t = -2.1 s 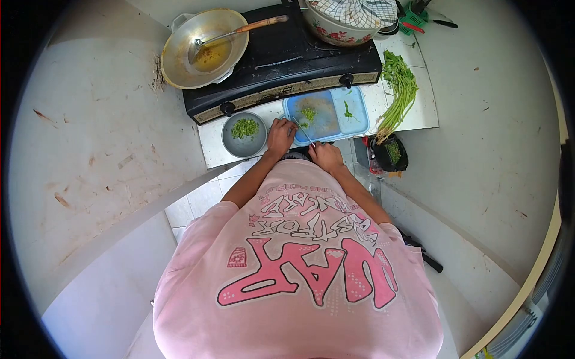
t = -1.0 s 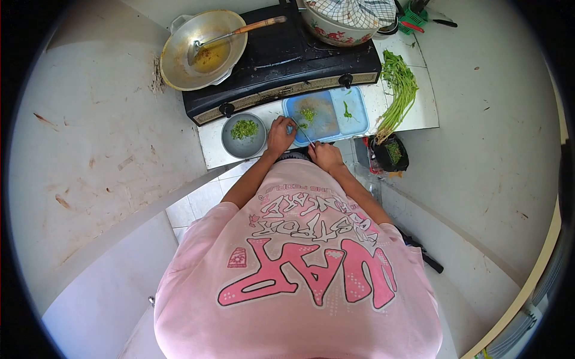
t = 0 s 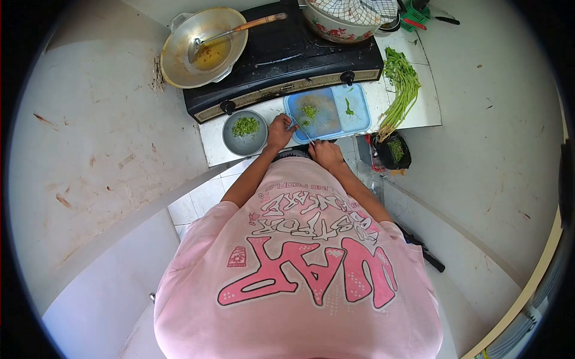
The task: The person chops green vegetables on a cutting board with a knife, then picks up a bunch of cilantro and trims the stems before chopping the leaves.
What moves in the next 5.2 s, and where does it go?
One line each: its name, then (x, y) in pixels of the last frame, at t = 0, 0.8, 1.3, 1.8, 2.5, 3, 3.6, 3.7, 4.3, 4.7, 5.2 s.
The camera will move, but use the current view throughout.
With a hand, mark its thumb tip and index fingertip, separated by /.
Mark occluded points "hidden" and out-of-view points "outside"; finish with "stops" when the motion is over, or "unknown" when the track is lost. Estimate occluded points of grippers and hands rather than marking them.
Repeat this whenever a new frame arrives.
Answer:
red-handled kitchen knife: (304, 131) (304, 131) (303, 131) (308, 131) (305, 131) (303, 132) (309, 132) (306, 134) (314, 123) (318, 127) (334, 136)
left hand: (297, 127)/(289, 123) (296, 127)/(290, 123) (295, 127)/(290, 124) (296, 127)/(289, 124) (296, 127)/(289, 125) (296, 128)/(289, 125) (292, 124)/(289, 124) (288, 122)/(287, 121) (300, 128)/(304, 114) (299, 126)/(308, 115) (307, 114)/(309, 109)
right hand: (310, 145)/(318, 147) (309, 146)/(317, 148) (308, 144)/(317, 146) (312, 143)/(319, 145) (311, 143)/(319, 145) (309, 144)/(317, 146) (313, 145)/(321, 146) (312, 147)/(320, 147) (320, 134)/(328, 132) (325, 139)/(332, 137) (336, 149)/(343, 154)

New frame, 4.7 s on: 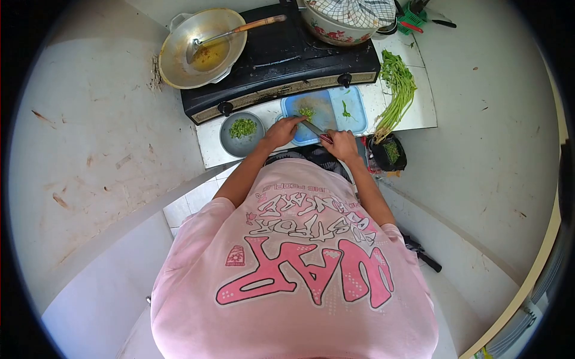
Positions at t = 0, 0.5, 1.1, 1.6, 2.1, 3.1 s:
red-handled kitchen knife: (315, 129) (331, 138) (363, 149) (368, 153) (364, 148) (379, 116)
small leafy green sprig: (345, 110) (345, 110) (345, 110) (347, 112) (350, 113) (348, 125)
left hand: (296, 128)/(305, 116) (304, 116)/(307, 111) (353, 114)/(358, 112) (351, 117)/(353, 116) (354, 111)/(357, 109) (358, 121)/(358, 109)
right hand: (322, 140)/(329, 139) (333, 151)/(340, 156) (359, 160)/(357, 167) (363, 164)/(360, 170) (359, 158)/(357, 163) (367, 127)/(362, 128)

